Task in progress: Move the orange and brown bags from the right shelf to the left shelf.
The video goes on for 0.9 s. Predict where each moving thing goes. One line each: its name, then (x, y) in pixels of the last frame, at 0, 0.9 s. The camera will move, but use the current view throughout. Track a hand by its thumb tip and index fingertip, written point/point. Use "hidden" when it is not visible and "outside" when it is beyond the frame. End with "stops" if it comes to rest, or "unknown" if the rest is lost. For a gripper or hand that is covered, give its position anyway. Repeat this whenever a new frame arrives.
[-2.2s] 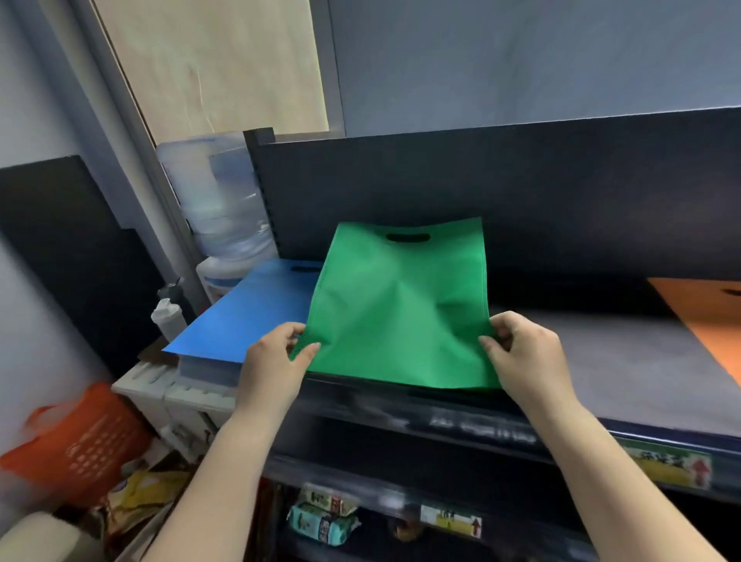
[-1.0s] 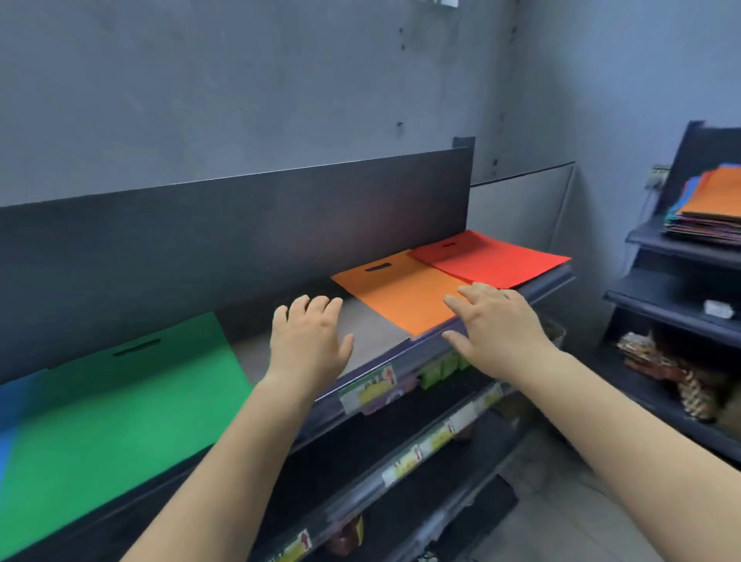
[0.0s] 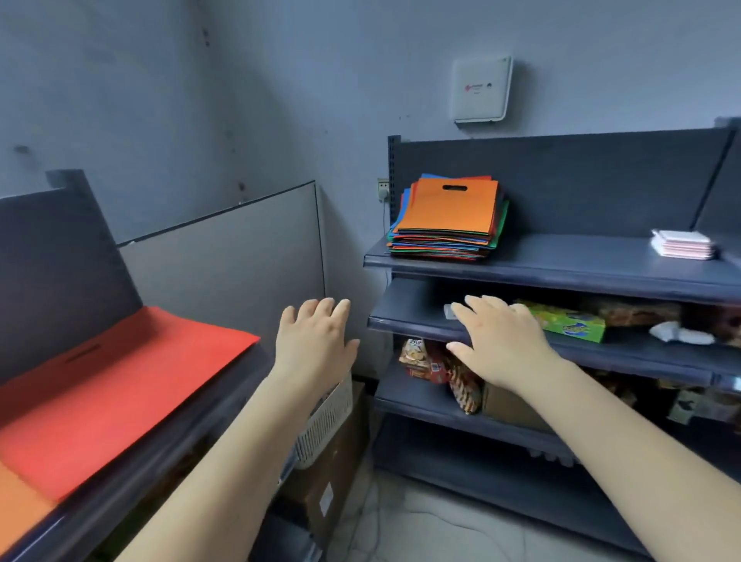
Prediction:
left hand: (360, 330)/(348, 293) (430, 225)/(424, 212)
right hand: (443, 336)/(449, 296) (478, 223)/(484, 208)

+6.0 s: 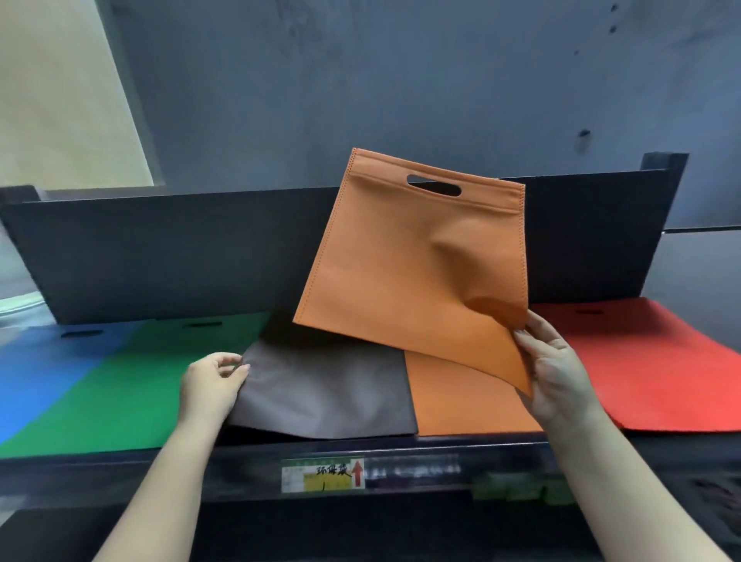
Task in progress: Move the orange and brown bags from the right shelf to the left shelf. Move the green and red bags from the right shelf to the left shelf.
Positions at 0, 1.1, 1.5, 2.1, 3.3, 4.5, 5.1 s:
orange bag: (423, 267) (470, 373) (440, 363) stops
brown bag: (328, 382) (318, 370) stops
left hand: (246, 370)/(240, 364) (426, 366)/(407, 335) (631, 314)/(604, 291) outside outside outside outside
right hand: (507, 330)/(502, 308) (562, 367)/(564, 353) (730, 325)/outside outside unknown

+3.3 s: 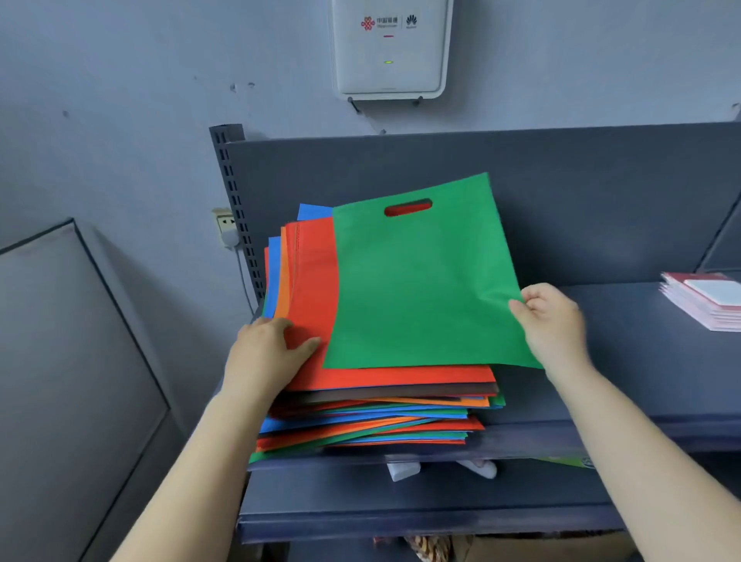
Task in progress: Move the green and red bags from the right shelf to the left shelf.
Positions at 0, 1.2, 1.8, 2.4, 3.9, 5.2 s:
green bag: (423, 284) (354, 476) hidden hidden hidden hidden
red bag: (315, 307) outside hidden hidden hidden hidden
right hand: (511, 304)/(514, 304) (514, 473)/(506, 456) unknown

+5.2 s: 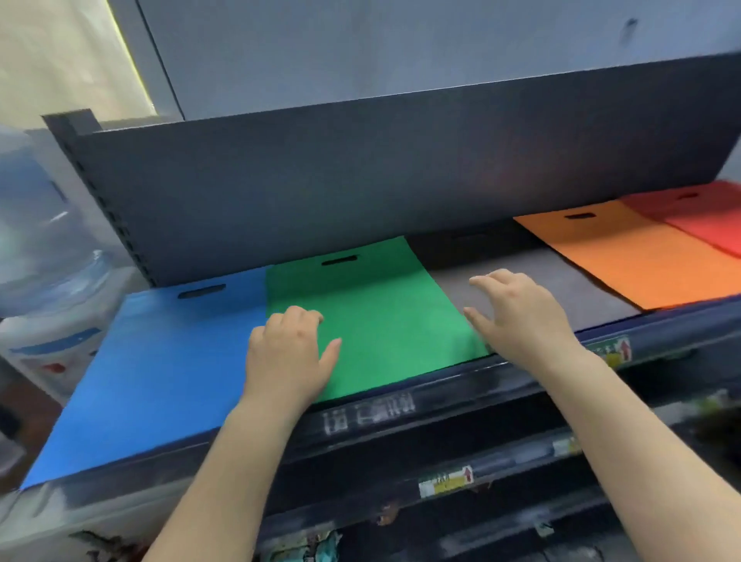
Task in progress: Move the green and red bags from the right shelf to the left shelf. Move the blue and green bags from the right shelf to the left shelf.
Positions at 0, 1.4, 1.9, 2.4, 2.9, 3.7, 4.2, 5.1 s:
left hand: (336, 329)/(317, 309) outside outside outside outside outside outside outside
right hand: (461, 302)/(468, 271) outside outside outside outside outside outside outside

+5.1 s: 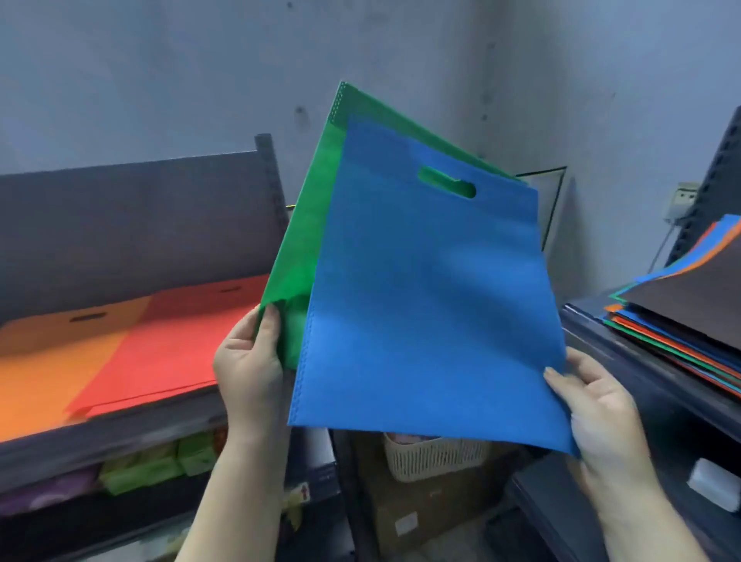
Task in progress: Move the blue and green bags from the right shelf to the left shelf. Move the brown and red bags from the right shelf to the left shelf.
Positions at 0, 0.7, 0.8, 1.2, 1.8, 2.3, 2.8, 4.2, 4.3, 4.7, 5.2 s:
blue bag: (431, 295) outside outside outside outside outside outside outside outside outside hidden
green bag: (307, 238) outside outside outside outside outside outside stops
left hand: (272, 307)/(287, 302) outside outside unknown
right hand: (542, 368)/(539, 347) (56, 434)/(20, 419) outside outside outside outside outside outside outside outside outside

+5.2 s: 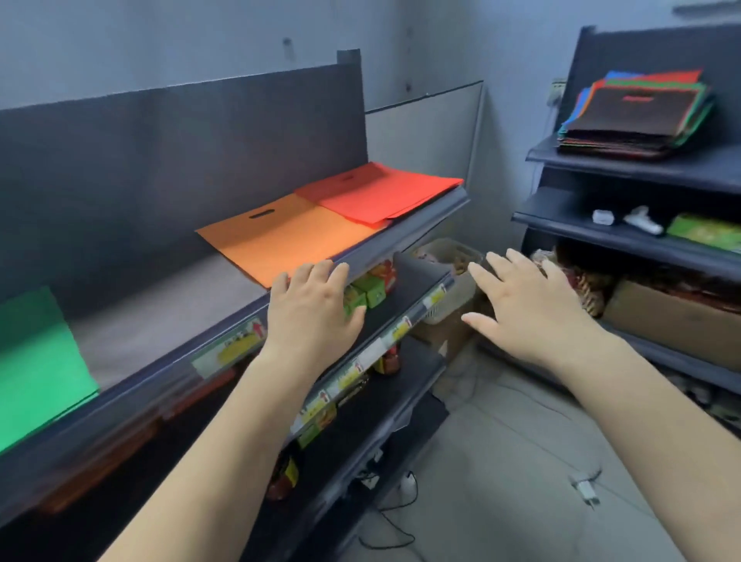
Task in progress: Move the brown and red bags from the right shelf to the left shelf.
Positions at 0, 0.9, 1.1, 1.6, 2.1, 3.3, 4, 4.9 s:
brown bag: (631, 112) (631, 112) (631, 112) (631, 112) (631, 112) (670, 91) (571, 111) (393, 131)
red bag: hidden hidden hidden hidden (607, 92) (599, 104) (531, 92) (425, 167)
left hand: (365, 295)/(346, 251) (568, 167)/(563, 141) (590, 152)/(585, 129) (597, 142)/(590, 129) (619, 126)/(605, 133) (579, 110)/(583, 106) (499, 134)/(509, 127) (354, 189)/(356, 184)
right hand: (458, 304)/(467, 252) (619, 176)/(634, 153) (639, 159)/(653, 137) (657, 132)/(668, 120) (673, 125)/(691, 130) (712, 114)/(716, 103) (615, 128)/(619, 112) (455, 141)/(458, 122)

